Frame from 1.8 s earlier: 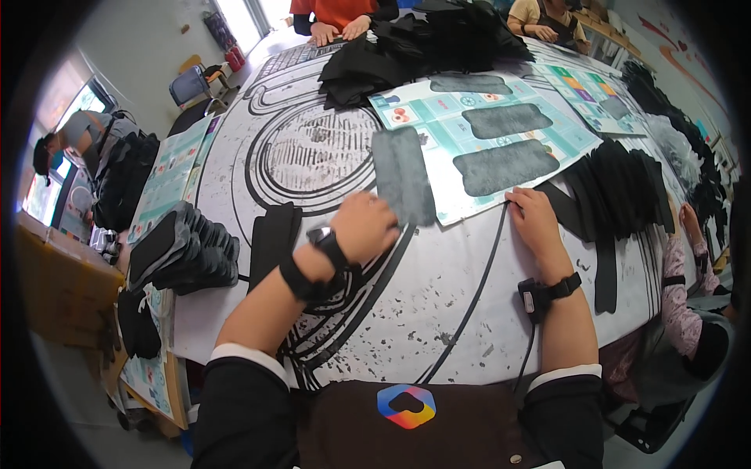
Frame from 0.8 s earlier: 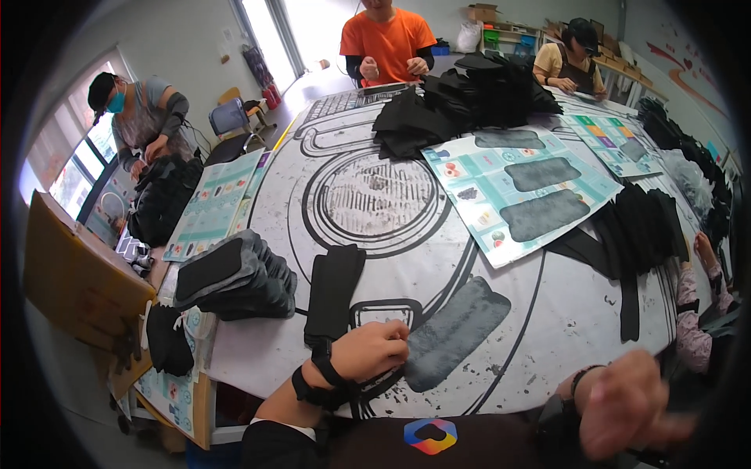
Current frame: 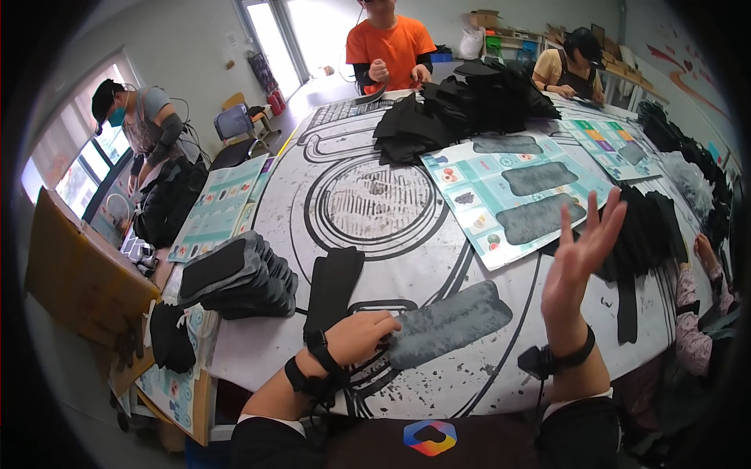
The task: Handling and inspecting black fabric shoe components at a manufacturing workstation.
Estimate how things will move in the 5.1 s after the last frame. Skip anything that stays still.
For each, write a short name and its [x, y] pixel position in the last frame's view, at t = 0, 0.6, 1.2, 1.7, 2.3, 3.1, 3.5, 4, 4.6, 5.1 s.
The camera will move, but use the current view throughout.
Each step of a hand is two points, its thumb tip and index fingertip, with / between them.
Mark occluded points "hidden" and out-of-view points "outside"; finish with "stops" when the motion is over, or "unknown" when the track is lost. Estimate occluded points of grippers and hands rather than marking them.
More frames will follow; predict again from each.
gray glue-coated fabric panel: [449, 324] [438, 325] [438, 325] [438, 325] [444, 330] [437, 336] [432, 342] stops
black fabric insert: [333, 293] [333, 293] [333, 293] [333, 293] [331, 292] [332, 289] [317, 268] [492, 322] [536, 282] [534, 288]
left hand: [382, 339]/[396, 330] [335, 351]/[340, 329] [344, 345]/[339, 320] [336, 336]/[328, 309] [332, 328]/[331, 316] [309, 304]/[311, 298] [280, 338]/[272, 317] [399, 379]/[401, 366] [405, 399]/[414, 390] [412, 401]/[426, 378]
right hand: [575, 246]/[591, 196] [420, 259]/[389, 275] [624, 367]/[608, 296] [492, 306]/[481, 289] [496, 314]/[485, 302] [501, 319]/[494, 315] [500, 315]/[491, 299] [527, 328]/[528, 319] [567, 309]/[568, 291] [566, 311]/[565, 295]

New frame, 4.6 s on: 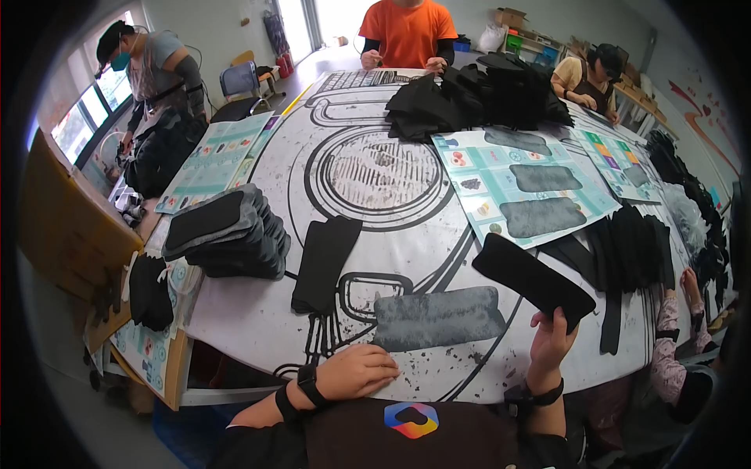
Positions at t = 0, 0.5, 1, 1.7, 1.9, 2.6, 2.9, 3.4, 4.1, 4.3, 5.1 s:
black fabric insert: [534, 279] [531, 285] [535, 284] [505, 298] [469, 328] [420, 331] stops
left hand: [390, 380]/[400, 371] [396, 383]/[414, 361] [403, 380]/[419, 354] [381, 371]/[400, 367] [381, 364]/[382, 341] [353, 337]/[350, 339] [357, 340]/[347, 345] [357, 340]/[347, 346] [358, 339]/[348, 347] [358, 341]/[349, 348] [364, 341]/[355, 347]
right hand: [561, 310]/[564, 293] [559, 312]/[560, 297] [564, 312]/[565, 297] [540, 325]/[550, 310] [513, 343]/[521, 325] [483, 349]/[480, 352] [479, 354]/[481, 357] [479, 349]/[482, 354] [481, 349]/[484, 355] [481, 350]/[483, 355] [487, 350]/[489, 354]

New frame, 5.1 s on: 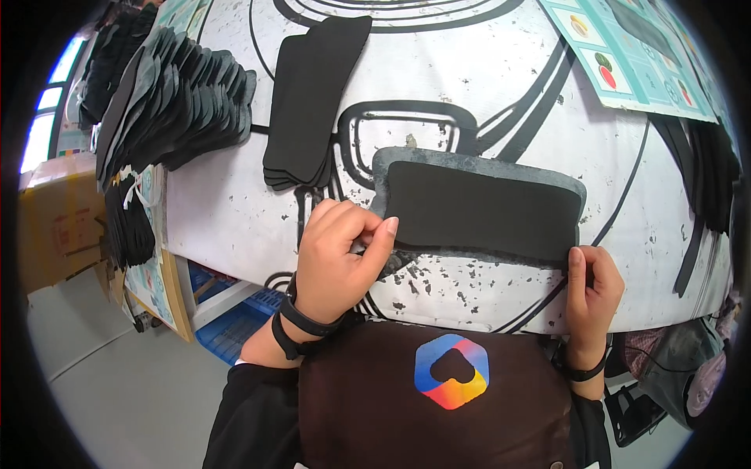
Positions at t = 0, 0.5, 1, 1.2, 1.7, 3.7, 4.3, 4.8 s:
gray glue-coated fabric panel: [481, 206] [481, 206] [481, 206] [481, 206] [481, 206] [584, 123] [488, 99] [488, 99]
black fabric insert: [483, 212] [483, 210] [481, 209] [480, 210] [488, 99] stops
left hand: [389, 224]/[373, 236] [388, 223]/[373, 235] [391, 221]/[375, 236] [390, 225]/[373, 232] [413, 261]/[434, 199] [343, 56]/[361, 19] [391, 50]/[435, 44] outside
right hand: [575, 251]/[575, 258] [572, 249]/[574, 256] [567, 248]/[572, 258] [566, 249]/[584, 251] [555, 277]/[570, 239] [701, 168]/[683, 126] [601, 87]/[579, 79] [514, 79]/[494, 45]

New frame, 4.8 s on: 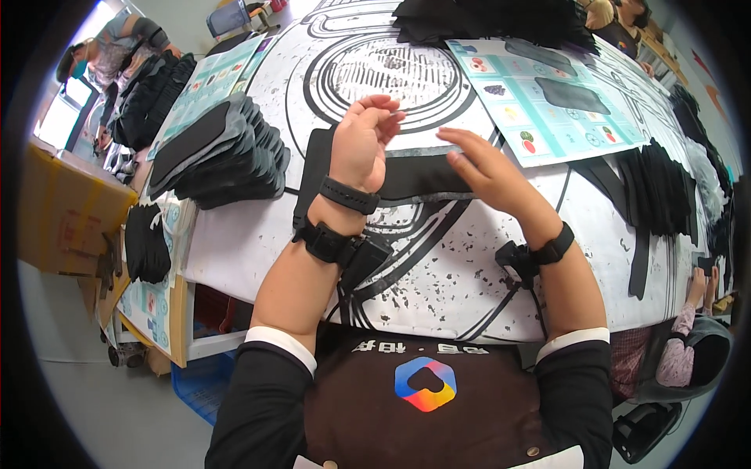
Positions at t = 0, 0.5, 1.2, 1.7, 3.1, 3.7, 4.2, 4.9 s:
left hand: [385, 111]/[389, 102] [349, 97]/[353, 84] [465, 100]/[463, 89] [488, 110]/[501, 54] [416, 114]/[458, 119] [416, 189]/[421, 164] [393, 163]/[390, 136] [389, 149]/[385, 121]
right hand: [451, 164]/[440, 144] [448, 399]/[420, 440] [362, 295]/[323, 258] [499, 164]/[326, 186] [504, 294]/[367, 339] [460, 157]/[453, 157] [459, 169]/[460, 154] [464, 167]/[466, 149]

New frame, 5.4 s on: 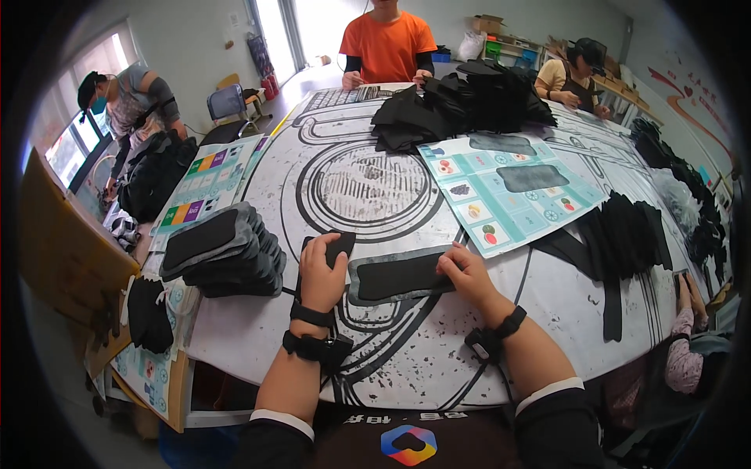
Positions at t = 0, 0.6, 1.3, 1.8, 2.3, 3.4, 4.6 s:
left hand: [342, 256]/[337, 239] [344, 262]/[340, 247] [343, 263]/[341, 251] [383, 279]/[400, 270] [370, 246]/[389, 241] [388, 181]/[379, 160] [403, 195]/[402, 178]
right hand: [442, 260]/[442, 271] [443, 262]/[444, 270] [441, 265]/[443, 270] [417, 290]/[411, 259] [417, 285]/[413, 254] [376, 343]/[379, 317] [373, 338]/[370, 318]

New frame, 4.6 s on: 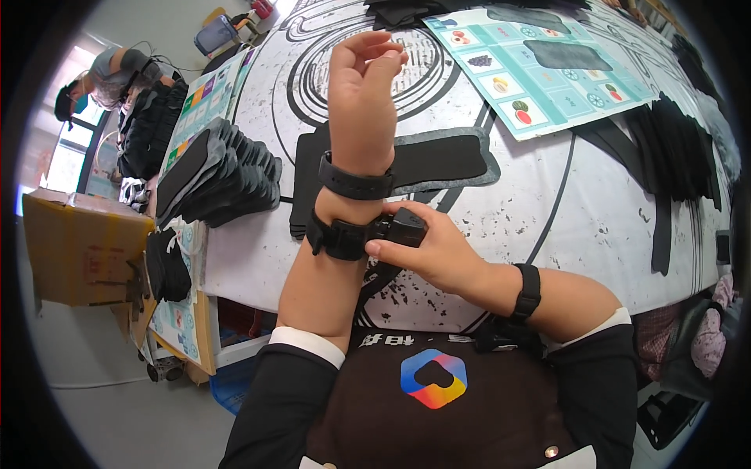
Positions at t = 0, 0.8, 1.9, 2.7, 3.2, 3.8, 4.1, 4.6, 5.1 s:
gray glue-coated fabric panel: [427, 161] [427, 161] [427, 161] [427, 161] [415, 163] [422, 163] [422, 163] [422, 163] [428, 195]
black fabric insert: [427, 161] [427, 161] [427, 161] [427, 161] [415, 164] [418, 163] [418, 163] [418, 163] [425, 195]
left hand: [387, 57]/[384, 38] [423, 81]/[421, 63] [564, 238]/[552, 192] [549, 234]/[538, 208] [405, 146]/[407, 131] [417, 173]/[411, 138] [408, 174]/[404, 141] [425, 182]/[424, 150] [402, 212]/[386, 175]
right hand: [371, 247]/[373, 219] [372, 246]/[377, 226] [554, 52]/[559, 43] [490, 70]/[482, 60] [434, 151]/[431, 140] [434, 165]/[426, 133] [450, 162]/[442, 131] [453, 178]/[442, 149] [470, 187]/[468, 145]

